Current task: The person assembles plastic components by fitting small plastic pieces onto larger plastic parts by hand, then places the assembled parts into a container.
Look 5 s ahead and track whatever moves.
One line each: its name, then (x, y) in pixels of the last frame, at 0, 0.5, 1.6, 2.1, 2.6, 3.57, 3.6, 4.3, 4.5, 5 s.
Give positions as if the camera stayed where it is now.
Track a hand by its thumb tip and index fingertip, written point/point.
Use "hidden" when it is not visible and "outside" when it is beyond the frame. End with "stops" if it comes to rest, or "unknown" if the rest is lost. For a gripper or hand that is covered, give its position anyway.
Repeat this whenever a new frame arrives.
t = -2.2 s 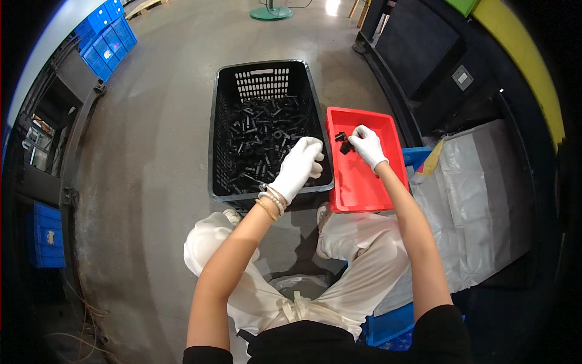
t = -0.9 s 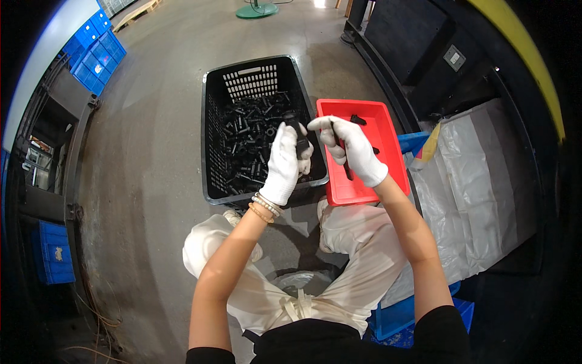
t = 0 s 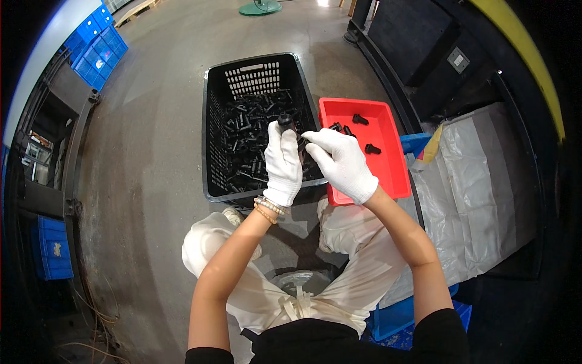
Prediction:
black plastic part: (372, 149) (372, 149) (332, 144) (205, 135) (321, 143) (278, 126) (278, 127) (275, 128) (267, 127) (274, 127)
thin red trimming knife: hidden hidden hidden (347, 148) (337, 130) hidden hidden hidden hidden hidden
left hand: (290, 129)/(289, 127) (265, 128)/(291, 130) (318, 146)/(317, 139) (312, 138)/(317, 140) (316, 135)/(327, 150) (284, 126)/(277, 124) (285, 126)/(277, 123) (280, 126)/(275, 124) (277, 125)/(269, 123) (281, 126)/(277, 127)
right hand: (312, 147)/(307, 138) (378, 139)/(375, 134) (344, 144)/(348, 136) (328, 131)/(320, 134) (323, 135)/(318, 126) (309, 153)/(304, 143) (309, 152)/(304, 143) (310, 149)/(305, 140) (307, 151)/(301, 143) (305, 152)/(299, 141)

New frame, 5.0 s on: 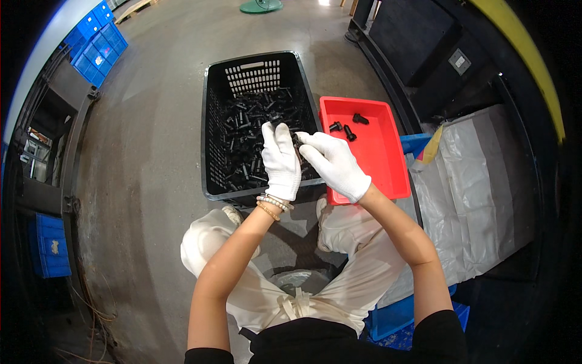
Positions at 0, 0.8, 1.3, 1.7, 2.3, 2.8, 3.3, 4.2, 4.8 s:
black plastic part: (349, 133) (349, 133) (349, 133) (348, 128) (342, 169) (338, 131) (354, 130) (299, 117) (296, 119)
thin red trimming knife: hidden hidden hidden (387, 162) (380, 164) (374, 165) hidden hidden hidden
left hand: (283, 124)/(278, 125) (281, 123)/(273, 123) (264, 115)/(285, 123) (276, 123)/(283, 133) (288, 127)/(300, 131) (315, 146)/(309, 136) (324, 145)/(324, 143) (292, 124)/(293, 119) (295, 129)/(293, 124)
right hand: (306, 150)/(301, 139) (309, 140)/(303, 136) (358, 146)/(355, 137) (358, 148)/(353, 137) (350, 175)/(341, 161) (345, 134)/(345, 136) (328, 135)/(326, 138) (320, 141)/(314, 131) (318, 142)/(311, 132)

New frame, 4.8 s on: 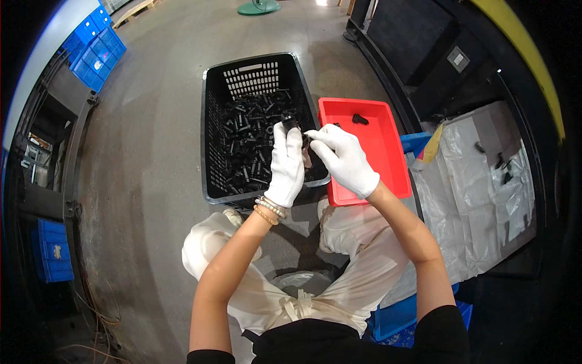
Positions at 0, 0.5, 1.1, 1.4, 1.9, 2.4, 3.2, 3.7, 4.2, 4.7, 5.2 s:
black plastic part: (336, 125) (336, 125) (341, 144) (329, 118) (325, 127) (325, 134) (315, 139) (293, 123) (291, 124) (293, 125) (297, 125)
thin red trimming knife: hidden hidden (376, 150) (358, 139) (353, 146) (346, 157) (343, 158) (322, 145) hidden hidden hidden
left hand: (294, 132)/(292, 127) (270, 125)/(288, 128) (296, 122)/(310, 125) (302, 129)/(308, 129) (321, 138)/(321, 133) (312, 132)/(325, 145) (307, 135)/(322, 144) (297, 125)/(307, 131) (299, 130)/(297, 121) (302, 140)/(302, 124) (306, 129)/(306, 128)
right hand: (318, 145)/(311, 135) (357, 123)/(354, 118) (351, 142)/(352, 140) (338, 116)/(339, 120) (326, 130)/(324, 127) (324, 139)/(319, 137) (318, 149)/(311, 133) (326, 135)/(313, 131) (321, 143)/(315, 133) (320, 144)/(314, 133) (321, 146)/(319, 137)

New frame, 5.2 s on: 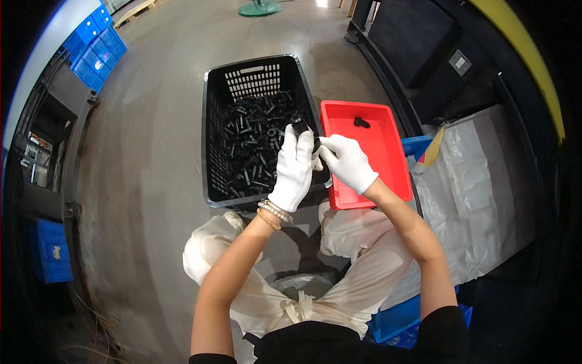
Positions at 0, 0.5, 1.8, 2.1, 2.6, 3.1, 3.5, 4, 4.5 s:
black plastic part: (362, 122) (362, 122) (325, 134) (331, 141) (323, 158) (288, 132) stops
thin red trimming knife: hidden hidden (356, 149) (357, 142) (344, 138) hidden hidden hidden hidden
left hand: (309, 133)/(308, 131) (264, 122)/(282, 125) (315, 147)/(312, 140) (319, 149)/(323, 149) (324, 143)/(337, 164) (301, 138)/(295, 132) stops
right hand: (323, 149)/(320, 140) (364, 136)/(366, 133) (336, 132)/(329, 134) (338, 137)/(332, 136) (333, 136)/(329, 127) (324, 160)/(318, 148) (323, 161)/(317, 148) (323, 161)/(315, 150) (320, 163)/(312, 147)

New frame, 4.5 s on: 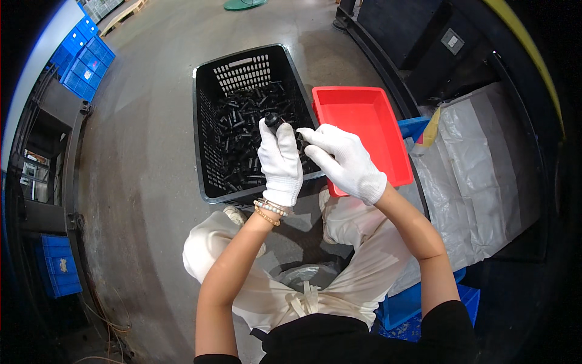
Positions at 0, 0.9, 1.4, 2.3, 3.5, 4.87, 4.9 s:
black plastic part: (276, 124) (273, 121) (274, 122) (269, 123) (279, 136) (260, 138) (260, 138)
left hand: (288, 125)/(282, 120) (284, 122)/(267, 119) (286, 124)/(275, 117) (283, 125)/(278, 121) (275, 125)/(288, 136) (285, 134)/(285, 132) (286, 134)/(285, 131)
right hand: (314, 151)/(304, 134) (309, 148)/(303, 137) (310, 147)/(306, 143) (304, 148)/(305, 148) (301, 136)/(301, 152) (313, 163)/(309, 152) (313, 163)/(309, 152)

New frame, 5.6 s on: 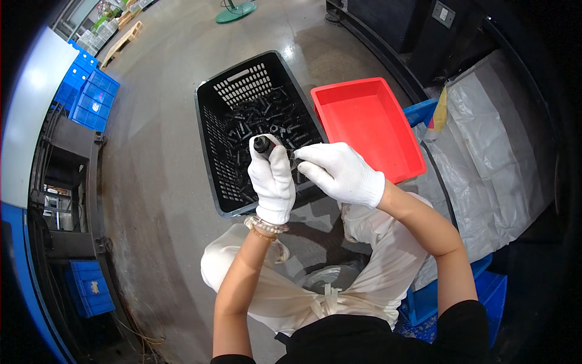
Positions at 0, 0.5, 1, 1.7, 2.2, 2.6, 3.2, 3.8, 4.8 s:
thin red trimming knife: hidden hidden (355, 148) (249, 162) (237, 160) (255, 160) (254, 161) (247, 164) (246, 160)
black plastic part: hidden hidden hidden hidden (436, 210) (436, 210) (419, 196) (409, 186) (409, 186)
left hand: (278, 145)/(278, 145) (281, 138)/(277, 139) (271, 139)/(276, 145) (262, 170)/(256, 177) (247, 166)/(244, 171) (263, 165)/(254, 167) (262, 168)/(250, 168) (256, 169)/(242, 168) (257, 166)/(239, 164)
right hand: (304, 167)/(310, 167) (300, 155)/(301, 154) (338, 119)/(338, 127) (467, 163)/(460, 155) (403, 236)/(407, 230) (386, 225)/(384, 225) (394, 217)/(390, 222) (379, 222)/(381, 225) (390, 212)/(389, 209)

